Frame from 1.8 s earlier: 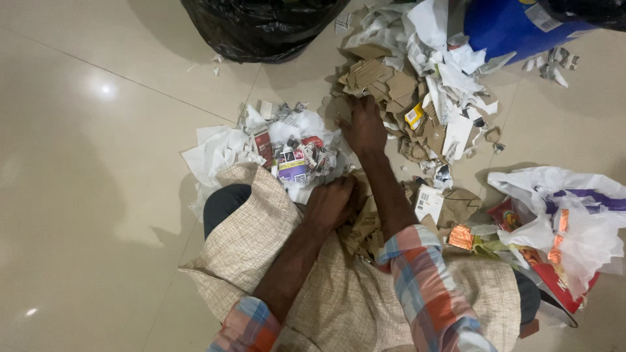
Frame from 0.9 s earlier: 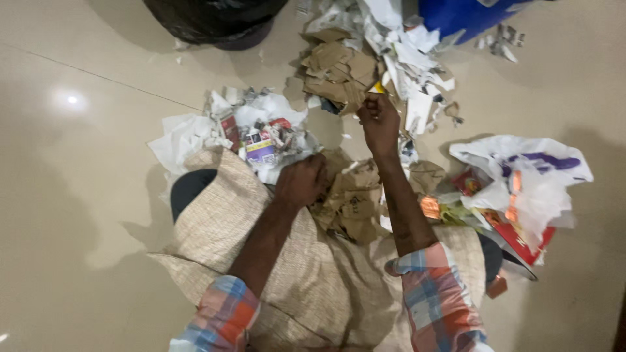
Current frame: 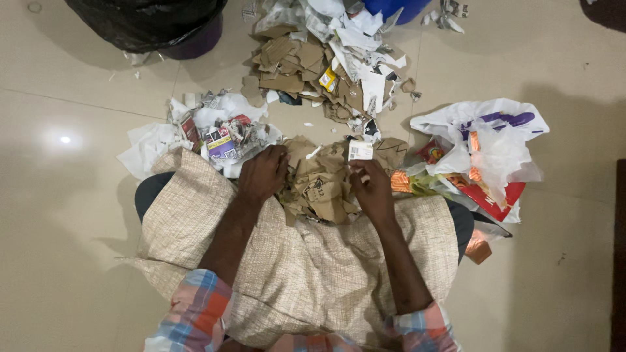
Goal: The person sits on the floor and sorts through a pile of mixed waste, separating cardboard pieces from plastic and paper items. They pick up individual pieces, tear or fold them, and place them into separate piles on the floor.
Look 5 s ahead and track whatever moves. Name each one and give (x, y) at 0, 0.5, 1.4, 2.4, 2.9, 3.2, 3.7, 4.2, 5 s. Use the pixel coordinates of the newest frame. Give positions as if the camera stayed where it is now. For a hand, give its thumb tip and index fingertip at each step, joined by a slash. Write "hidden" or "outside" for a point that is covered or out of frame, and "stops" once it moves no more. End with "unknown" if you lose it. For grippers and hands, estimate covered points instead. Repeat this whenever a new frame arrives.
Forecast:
rounded pale cardboard scrap: (251, 88) (251, 88) (259, 93) (282, 128) (314, 171) (323, 185) (326, 186) (330, 185) (326, 191)
left hand: (286, 157)/(283, 153) (286, 159)/(284, 155) (269, 105)/(254, 89) (278, 133)/(280, 127) (305, 178)/(305, 165) (315, 189)/(312, 177) (319, 191)/(314, 173) (322, 195)/(320, 169) (319, 187)/(314, 165)
right hand: (352, 175)/(351, 165) (345, 175)/(344, 166) (371, 168)/(373, 160) (371, 166)/(373, 160) (366, 168)/(369, 160) (363, 170)/(366, 163) (366, 176)/(370, 165) (367, 167)/(370, 158) (339, 96)/(345, 89)

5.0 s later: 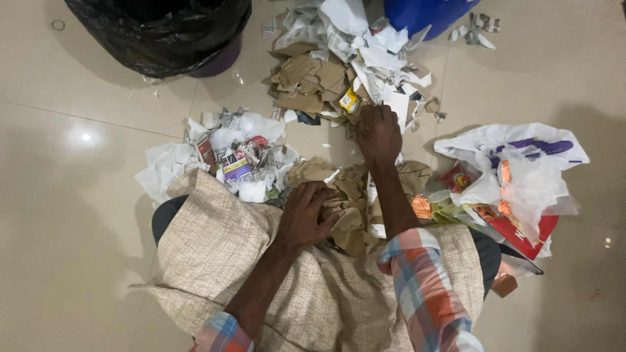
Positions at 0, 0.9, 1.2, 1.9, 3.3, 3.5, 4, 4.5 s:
small torn cardboard piece: (365, 110) (379, 149) (383, 184) (359, 212) hidden hidden hidden hidden
squarish brown cardboard piece: hidden hidden hidden hidden (326, 80) (327, 81) (328, 81) (370, 145)
left hand: (339, 216)/(334, 192) (336, 214)/(330, 193) (335, 212)/(333, 194) (351, 236)/(353, 217) (337, 217)/(334, 204) stops
right hand: (362, 119)/(368, 112) (383, 152)/(388, 146) (387, 189)/(389, 182) (367, 214)/(375, 198) (314, 110)/(316, 88) (313, 111)/(319, 86) (326, 124)/(327, 101) (379, 173)/(383, 156)

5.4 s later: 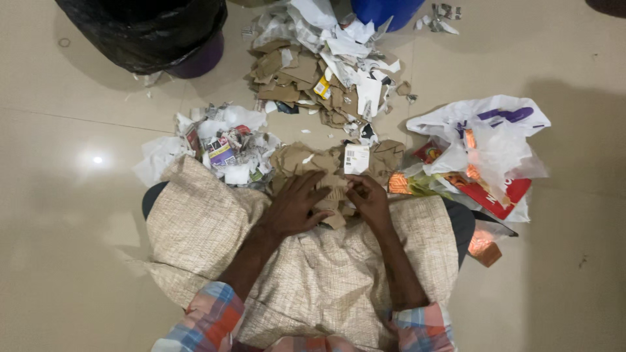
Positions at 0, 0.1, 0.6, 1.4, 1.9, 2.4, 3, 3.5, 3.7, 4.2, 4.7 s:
black printed packaging card with brown back: hidden hidden hidden (302, 81) (302, 80) (296, 84) (303, 97) (307, 114) (305, 124) (298, 130) (300, 130)
brown cardboard piece with black marking: hidden hidden hidden hidden hidden hidden (308, 124) (329, 139) (338, 144) (332, 199) (327, 195)
left hand: (330, 216)/(329, 187) (328, 216)/(328, 190) (308, 162)/(312, 150) (309, 97)/(302, 76) (303, 101)/(303, 96) (297, 99)/(295, 97) (279, 122)/(281, 119) (286, 141)/(281, 138) (282, 146)/(278, 144) (278, 151)/(273, 147) (279, 152)/(273, 148)
right hand: (346, 191)/(346, 179) (345, 189)/(346, 179) (338, 168)/(337, 157) (340, 165)/(341, 153) (343, 164)/(341, 152) (347, 163)/(347, 152) (345, 148)/(352, 131) (342, 153)/(342, 149) (355, 157)/(353, 149) (351, 193)/(351, 185) (329, 207)/(327, 198)

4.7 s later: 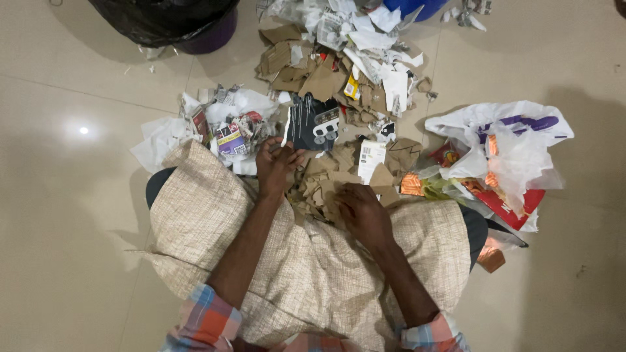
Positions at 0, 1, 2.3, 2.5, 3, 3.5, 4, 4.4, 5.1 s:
black printed packaging card with brown back: (313, 122) (375, 137) (345, 187) (345, 187) (345, 187) (345, 187) (345, 187) hidden hidden
flat tan cardboard piece: (323, 80) (323, 80) (323, 80) (317, 86) (314, 86) (339, 120) (354, 177) (349, 181) (349, 181)
left hand: (289, 144)/(283, 139) (306, 165)/(307, 154) (329, 187)/(328, 169) (323, 181)/(322, 162) (321, 178)/(320, 162) (326, 182)/(323, 164) (343, 203)/(337, 166) (347, 215)/(340, 190) (342, 201)/(337, 173)
right hand: (339, 206)/(337, 197) (393, 149)/(400, 142) (332, 120)/(340, 105) (321, 116)/(335, 108) (320, 106)/(328, 102) (355, 137)/(354, 131) (377, 183)/(376, 174) (373, 185)/(374, 182) (335, 110)/(340, 92)

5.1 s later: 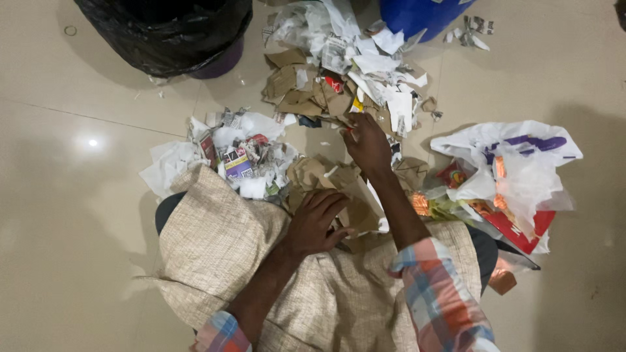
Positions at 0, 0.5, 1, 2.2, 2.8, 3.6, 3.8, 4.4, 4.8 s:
brown cardboard fragment: (338, 106) (331, 100) (336, 109) (358, 209) (361, 209) hidden hidden hidden hidden
long brown cardboard piece: hidden hidden hidden (337, 136) (337, 136) (333, 135) (332, 138) (342, 126) (391, 164)
left hand: (352, 228)/(347, 199) (340, 205)/(336, 185) (340, 205)/(335, 186) (346, 218)/(344, 193) (351, 227)/(350, 217) (355, 234)/(353, 212) (355, 233)/(352, 212) (355, 230)/(351, 211) (357, 234)/(350, 201)
right hand: (344, 133)/(350, 115) (335, 121)/(334, 97) (341, 125)/(343, 96) (352, 218)/(364, 195) (366, 222)/(367, 206) (342, 147)/(342, 127) (341, 146)/(344, 130) (354, 135)/(358, 131) (398, 172)/(401, 164)

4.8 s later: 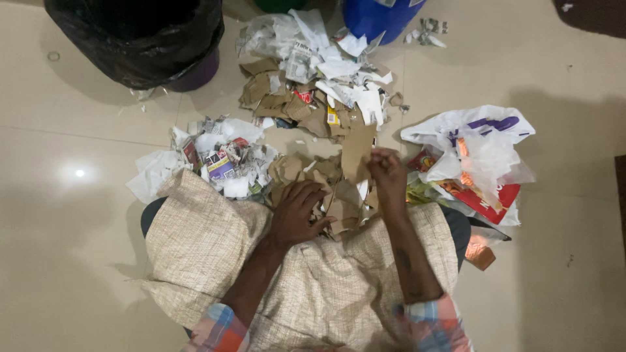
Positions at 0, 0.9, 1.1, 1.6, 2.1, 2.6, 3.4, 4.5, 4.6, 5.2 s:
long brown cardboard piece: (358, 152) (339, 203) (338, 198) (338, 198) (338, 198) (338, 198) hidden hidden hidden hidden
dark brown cardboard scrap: hidden hidden hidden (319, 110) (320, 104) (320, 100) (337, 187) hidden hidden hidden
left hand: (335, 222)/(326, 191) (336, 232)/(334, 201) (337, 232)/(335, 200) (335, 221)/(330, 197) (329, 210)/(325, 194) (329, 212)/(324, 193) (334, 224)/(324, 192) (296, 133)/(294, 116) stops
right hand: (367, 161)/(370, 153) (351, 193)/(353, 187) (352, 178)/(353, 171) (321, 133)/(316, 110) (321, 124)/(319, 116) (330, 102)/(335, 99) (352, 191)/(352, 180) (316, 136)/(315, 119) (314, 133)/(311, 114) (312, 131)/(313, 116)

